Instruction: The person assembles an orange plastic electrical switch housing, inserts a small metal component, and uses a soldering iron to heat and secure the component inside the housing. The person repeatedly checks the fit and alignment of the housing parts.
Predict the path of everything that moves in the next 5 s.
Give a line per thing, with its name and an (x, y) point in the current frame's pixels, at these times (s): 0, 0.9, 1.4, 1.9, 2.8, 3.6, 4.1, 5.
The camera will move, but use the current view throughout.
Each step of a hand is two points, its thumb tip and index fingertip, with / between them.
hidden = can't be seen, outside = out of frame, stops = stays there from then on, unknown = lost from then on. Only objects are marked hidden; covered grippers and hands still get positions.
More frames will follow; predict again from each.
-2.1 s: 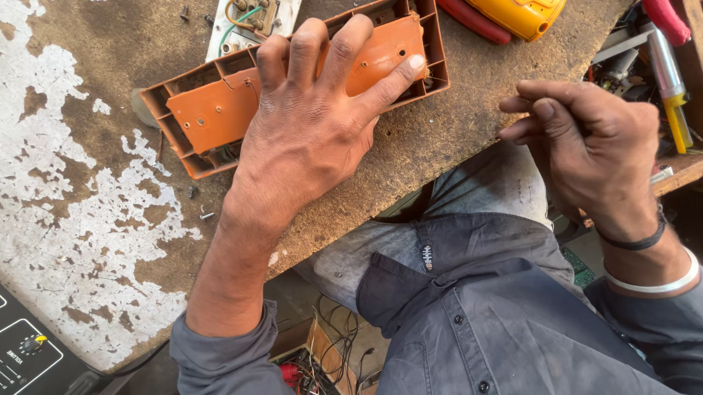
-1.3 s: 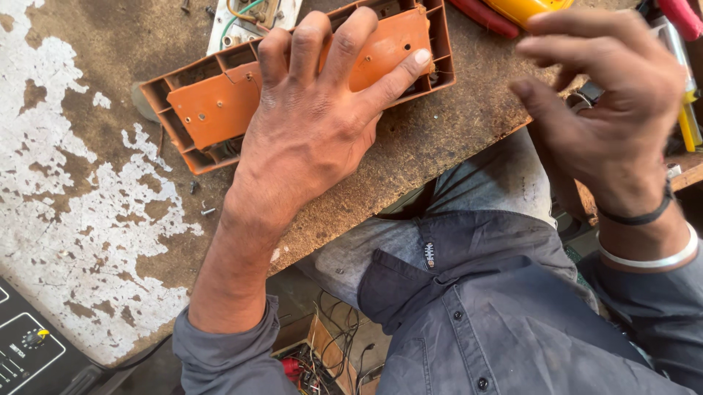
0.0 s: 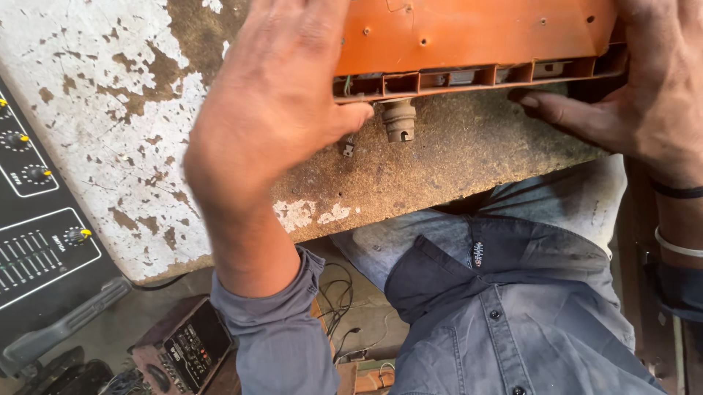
orange plastic switch housing: (461, 27) (448, 53) (439, 74) (456, 70) (455, 74) (458, 79) (472, 70) (475, 40)
left hand: (364, 106)/outside (367, 92)/(346, 2) (357, 113)/outside (358, 93)/outside (393, 53)/outside (495, 119)/(469, 16) (513, 111)/(487, 17) (497, 83)/(528, 16)

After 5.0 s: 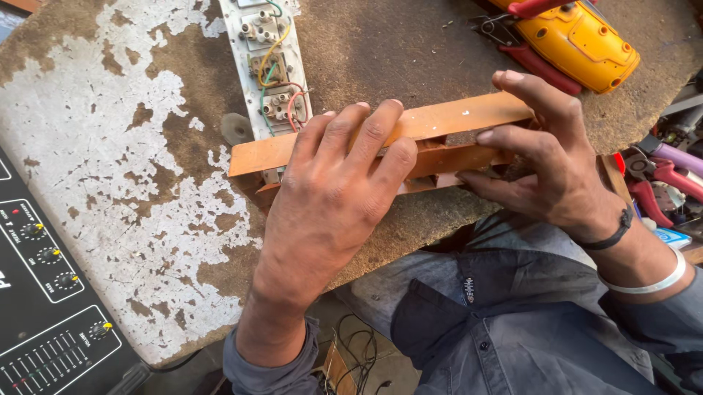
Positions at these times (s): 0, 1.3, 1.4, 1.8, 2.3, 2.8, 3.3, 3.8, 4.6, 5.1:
orange plastic switch housing: (379, 148) (372, 167) (371, 168) (366, 172) (366, 172) (364, 169) (367, 166) (365, 168) (395, 161) (401, 151)
left hand: (404, 176)/(405, 134) (388, 190)/(385, 139) (392, 191)/(385, 137) (405, 207)/(389, 134) (403, 212)/(382, 141) (404, 207)/(377, 129) (405, 205)/(381, 134) (402, 211)/(380, 123) (426, 189)/(412, 150) (429, 166)/(415, 156)
right hand: (458, 177)/(488, 130) (458, 179)/(469, 122) (454, 181)/(468, 123) (448, 186)/(466, 130) (453, 189)/(461, 134) (442, 209)/(424, 164) (439, 208)/(421, 154) (444, 210)/(432, 157) (476, 194)/(535, 84) (497, 156)/(513, 81)

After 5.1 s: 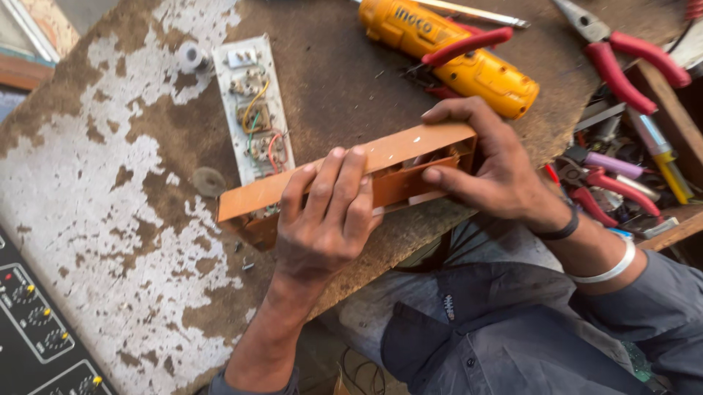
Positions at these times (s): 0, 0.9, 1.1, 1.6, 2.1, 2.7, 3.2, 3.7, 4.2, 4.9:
orange plastic switch housing: (349, 184) (354, 185) (354, 186) (353, 185) (353, 188) (355, 190) (353, 188) (353, 188) (366, 183) (353, 203)
left hand: (376, 194)/(360, 187) (376, 184)/(365, 193) (374, 186)/(366, 194) (380, 196)/(367, 171) (373, 187)/(367, 183) (369, 190)/(369, 185) (368, 191)/(369, 183) (370, 192)/(369, 182) (370, 190)/(364, 185) (330, 231)/(292, 175)
right hand: (428, 179)/(430, 118) (438, 168)/(437, 125) (438, 168)/(441, 129) (438, 164)/(439, 134) (423, 160)/(425, 131) (424, 167)/(425, 138) (418, 176)/(421, 134) (419, 169)/(422, 139) (424, 165)/(430, 141) (436, 223)/(431, 163)

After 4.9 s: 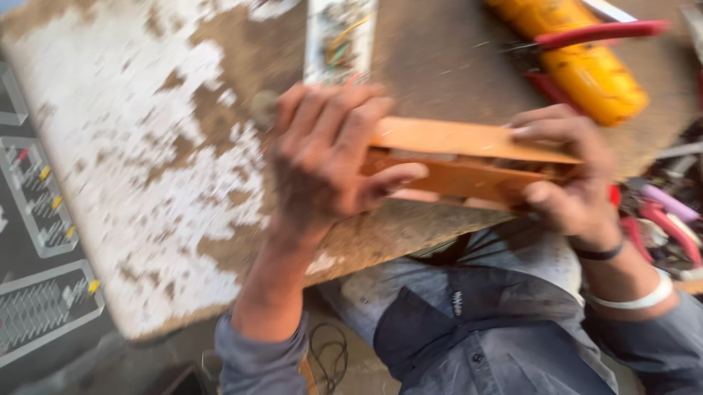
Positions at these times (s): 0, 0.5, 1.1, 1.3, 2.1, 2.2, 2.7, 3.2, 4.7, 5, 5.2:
orange plastic switch housing: (428, 157) (382, 186) (378, 173) (375, 178) (372, 169) (376, 173) (361, 177) stops
white wired switch plate: (341, 33) (359, 30) (365, 25) stops
small metal component: hidden hidden hidden hidden hidden hidden hidden hidden (456, 82) (471, 92) (466, 96)
left hand: (419, 175)/(378, 109) (376, 147)/(355, 96) (373, 127)/(362, 99) (387, 128)/(369, 103) (372, 115)/(359, 107) (374, 118)/(361, 109) (269, 120)/(263, 96) (288, 229)/(277, 221) (455, 105)/(446, 95) (472, 100)/(456, 92) (465, 107)/(447, 105)
right hand: (529, 192)/(527, 131) (485, 235)/(462, 189) (562, 244)/(551, 226) (630, 237)/(630, 223) outside outside unknown

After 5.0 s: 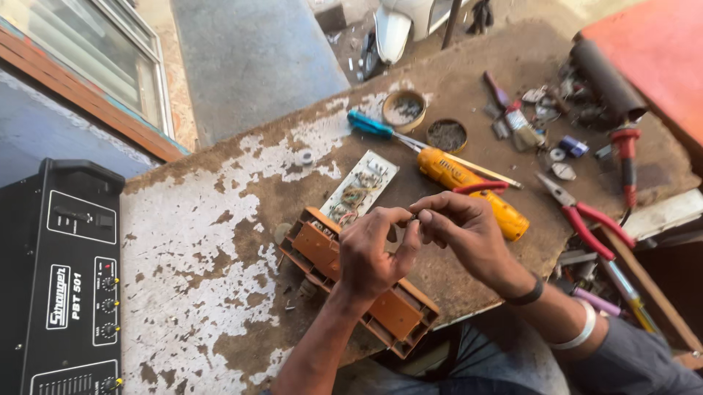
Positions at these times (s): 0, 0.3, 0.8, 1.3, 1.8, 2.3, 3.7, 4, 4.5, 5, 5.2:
small metal component: (416, 217) (413, 218) (422, 227) (422, 227) (420, 230) (424, 233) hidden hidden hidden (409, 248) (409, 248)
left hand: (415, 219)/(406, 215) (411, 221)/(402, 221) (421, 238)/(415, 234) (421, 235)/(414, 243) (417, 236)/(413, 243) (420, 241)/(417, 245) (373, 248)/(370, 247) (372, 246)/(369, 246) (391, 243)/(386, 233) (422, 220)/(420, 213) (420, 220)/(416, 214)
right hand: (426, 215)/(415, 207) (429, 217)/(417, 213) (430, 227)/(428, 212) (429, 234)/(427, 216) (427, 233)/(432, 220) (434, 238)/(431, 228) (427, 248)/(417, 249) (419, 242)/(414, 244) (435, 228)/(430, 225) (426, 219)/(415, 225) (433, 219)/(422, 223)

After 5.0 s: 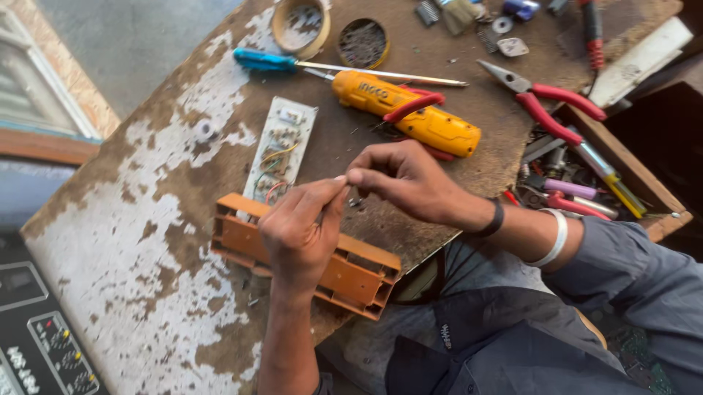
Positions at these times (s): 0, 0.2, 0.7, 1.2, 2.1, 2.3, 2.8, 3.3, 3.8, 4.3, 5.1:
red-handled long-nose pliers: (536, 97) (536, 97) (546, 98) (576, 98) (387, 202) (396, 203) (388, 222) (390, 222) (395, 226) (396, 226) (404, 211)
short thin metal wire: (346, 180) (348, 183) (337, 179) (334, 181) (336, 196) (337, 198) (341, 194) (344, 192) (348, 188) (349, 189) (331, 193)
left hand: (346, 186)/(339, 179) (344, 185)/(336, 181) (333, 186)/(328, 178) (327, 186)/(327, 178) (338, 207)/(339, 194) (338, 209)/(340, 197) (335, 203)/(340, 192) (341, 200)/(337, 193) (339, 201)/(337, 194) (337, 204)/(338, 197) (329, 203)/(323, 184)
right hand: (354, 179)/(348, 185) (362, 176)/(355, 181) (541, 134)/(587, 84) (565, 126)/(549, 103) (371, 228)/(360, 225) (379, 228)/(365, 217) (372, 246)/(352, 213) (373, 248)/(360, 210) (382, 262)/(393, 256) (391, 261)/(391, 250) (398, 247)/(405, 232)

